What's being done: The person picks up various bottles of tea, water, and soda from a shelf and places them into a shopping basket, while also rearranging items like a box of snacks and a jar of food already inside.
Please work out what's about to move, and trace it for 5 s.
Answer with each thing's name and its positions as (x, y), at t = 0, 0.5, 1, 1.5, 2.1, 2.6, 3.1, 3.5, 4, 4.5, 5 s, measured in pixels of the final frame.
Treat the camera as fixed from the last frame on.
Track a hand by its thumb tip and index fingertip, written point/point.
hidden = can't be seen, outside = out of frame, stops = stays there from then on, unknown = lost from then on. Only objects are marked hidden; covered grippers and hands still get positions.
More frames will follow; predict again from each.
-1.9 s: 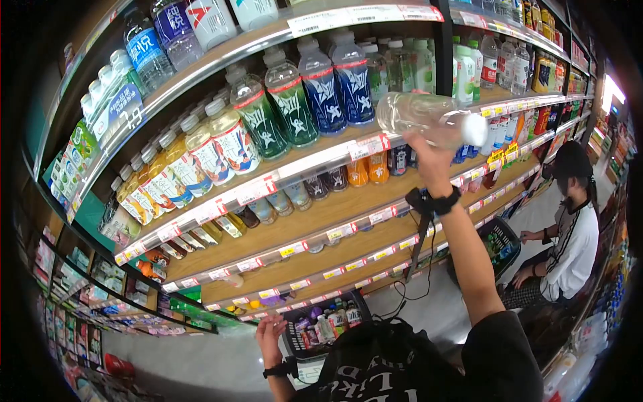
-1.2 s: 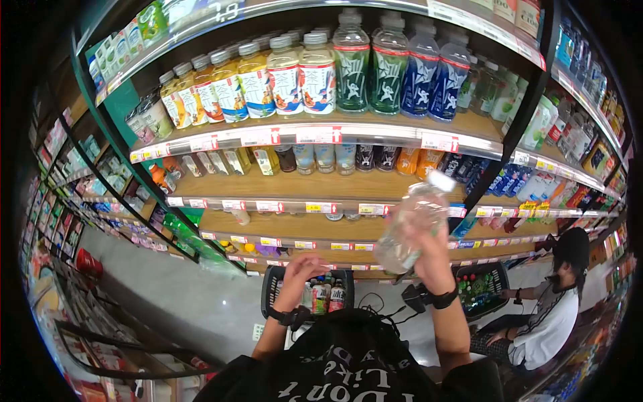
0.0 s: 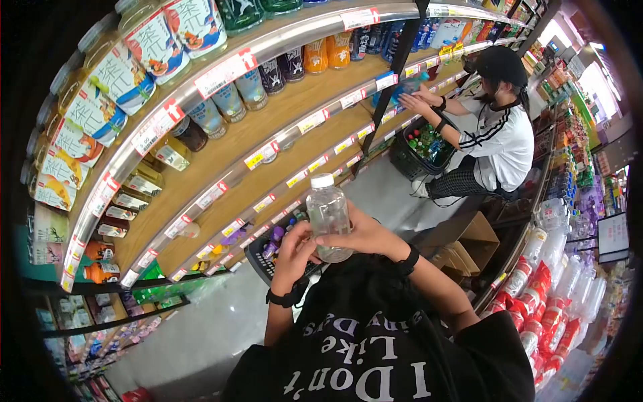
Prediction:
clear bottle with white cap: (329, 218) (316, 224) (296, 255) (296, 246) stops
left hand: (317, 239)/(319, 231) (311, 256)/(303, 242) (309, 266)/(293, 269) (295, 264)/(281, 263) (300, 270)/(287, 269) (304, 272)/(301, 271) (297, 249)/(295, 244) (319, 245)/(316, 244) (346, 243)/(343, 243) (322, 250)/(320, 249) (284, 270)/(285, 272)
right hand: (324, 242)/(322, 201) (304, 242)/(301, 234) (292, 266)/(296, 264) (297, 267)/(299, 263) (317, 253)/(319, 251) (395, 200)/(395, 197) (437, 200)/(435, 201) (452, 211)/(451, 215) (455, 211)/(454, 215) (441, 244)/(440, 246) (427, 300)/(431, 297)

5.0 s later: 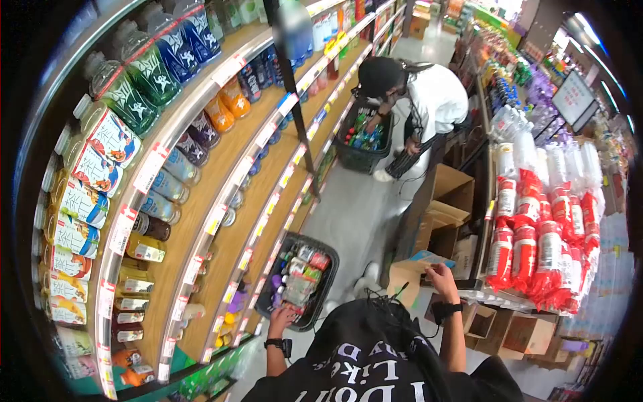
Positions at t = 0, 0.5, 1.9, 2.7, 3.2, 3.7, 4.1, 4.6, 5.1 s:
left hand: (289, 307)/(291, 308) (313, 284)/(313, 284) (373, 321)/(371, 318) (291, 262)/(297, 263) (258, 276)/(262, 277) (271, 293)/(276, 292) (290, 320)/(294, 317) (270, 351)/(274, 345) (251, 357)/(255, 351)
right hand: (426, 266)/(430, 262) (417, 298)/(397, 269) (486, 328)/(494, 304) (427, 284)/(446, 243) (456, 64)/(514, 7) (403, 109)/(409, 80) (367, 211)/(361, 198) (371, 226)/(366, 207) (560, 170)/(627, 177)

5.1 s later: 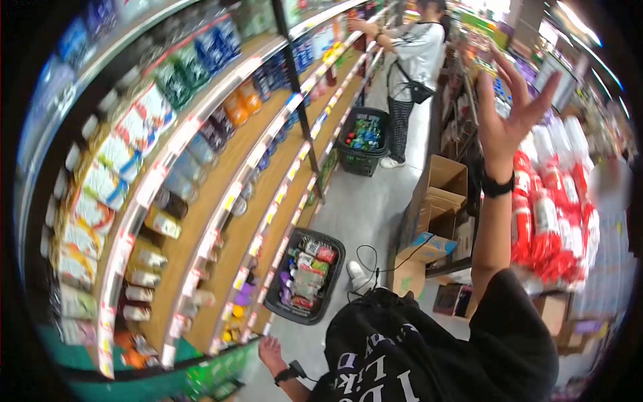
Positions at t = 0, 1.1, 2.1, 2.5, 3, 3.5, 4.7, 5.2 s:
left hand: (261, 340)/(265, 336) (256, 348)/(259, 344) (202, 295)/(205, 292) (196, 281)/(201, 278) (220, 279)/(225, 272) (250, 272)/(248, 270) (260, 271)/(257, 268) (260, 260)/(259, 254)
right hand: (486, 77)/(545, 67) (345, 211)/(345, 206) (355, 219)/(354, 213) (363, 233)/(363, 229) (386, 209)/(386, 205) (420, 128)/(429, 106) (452, 113)/(466, 101) (387, 163)/(382, 148)

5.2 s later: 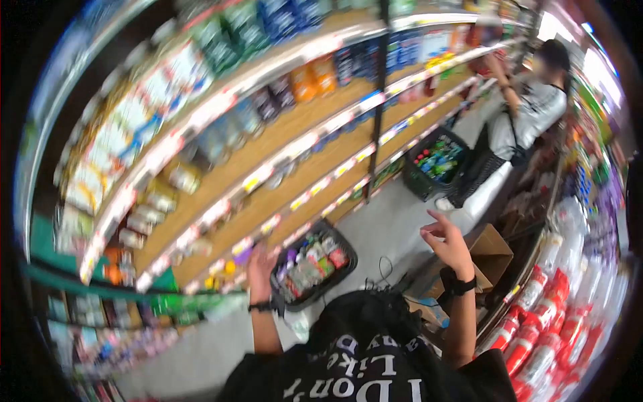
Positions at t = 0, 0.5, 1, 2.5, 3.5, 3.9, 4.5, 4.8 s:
left hand: (255, 253)/(261, 245) (224, 282)/(229, 276) (195, 273)/(202, 269) (229, 324)/(235, 321) (298, 385)/(304, 382) outside outside outside
right hand: (428, 234)/(434, 212) (342, 249)/(349, 232) (432, 269)/(458, 248) (406, 345)/(420, 328) (451, 396)/(460, 386) outside/(462, 395) outside outside

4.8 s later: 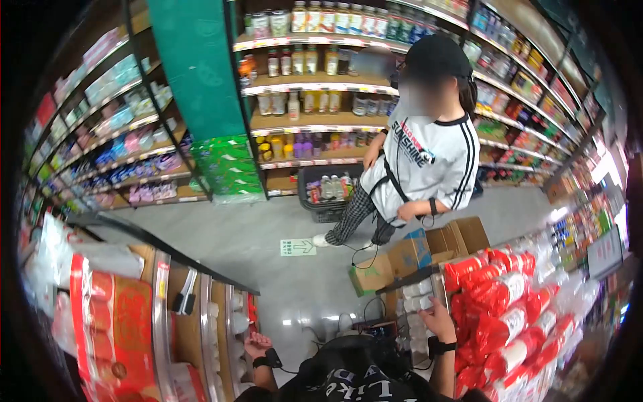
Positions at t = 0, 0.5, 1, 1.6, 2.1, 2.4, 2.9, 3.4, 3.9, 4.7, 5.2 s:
red herbal tea bottle: (461, 187) (461, 187) (461, 187) (461, 187) (461, 187) (461, 187) (461, 187) (461, 187) (461, 187) (458, 186) (473, 176)
left hand: (248, 334)/(254, 339) (272, 304)/(279, 305) (269, 273)/(275, 273) (265, 271)/(275, 269) (334, 202)/(340, 204) (368, 154)/(372, 157) (413, 163)/(415, 165) (452, 171)/(452, 173) (477, 217)/(480, 214) (470, 199)/(469, 200) (464, 186)/(464, 190)
right hand: (421, 312)/(430, 299) (427, 297)/(433, 286) (417, 263)/(423, 254) (417, 174)/(424, 168) (468, 146)/(474, 146) (484, 159)/(490, 161) (511, 155)/(514, 157) (513, 153)/(512, 151) (507, 153)/(505, 151) (463, 193)/(461, 187) (474, 172)/(476, 180)

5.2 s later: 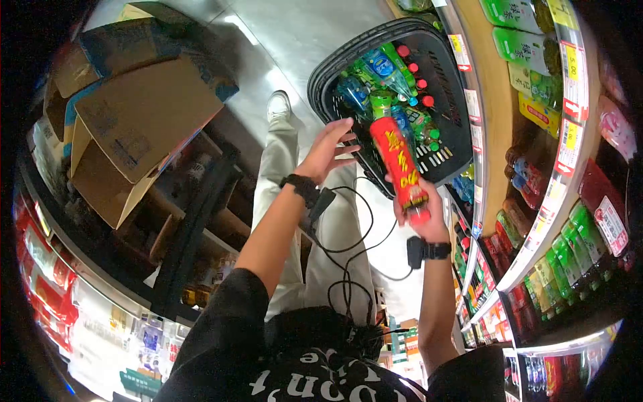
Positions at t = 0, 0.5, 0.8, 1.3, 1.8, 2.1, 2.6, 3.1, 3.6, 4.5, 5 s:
red herbal tea bottle: (400, 168) (390, 176) (448, 204) (489, 331) (499, 391) (540, 387) (562, 361) (554, 365) stops
blue soda bottle: (401, 121) (401, 121) (401, 121) (401, 121) (401, 121) (401, 121) (401, 121) (401, 121) (401, 121) (401, 136) (437, 321)
left hand: (349, 123)/(352, 127) (351, 136)/(355, 139) (444, 156)/(444, 151) (483, 348)/(493, 313) (74, 368)/(74, 306) outside/(439, 383) outside outside/(364, 386) (212, 334)/(229, 306) (347, 169)/(352, 167) (435, 290)/(431, 276)
right hand: (423, 175)/(391, 181) (411, 207)/(418, 168) (437, 215)/(464, 184) (485, 346)/(507, 339) outside outside (557, 387)/(550, 379) (562, 385)/(558, 378) (541, 370)/(543, 369) (396, 159)/(404, 164) (464, 387)/(478, 358)

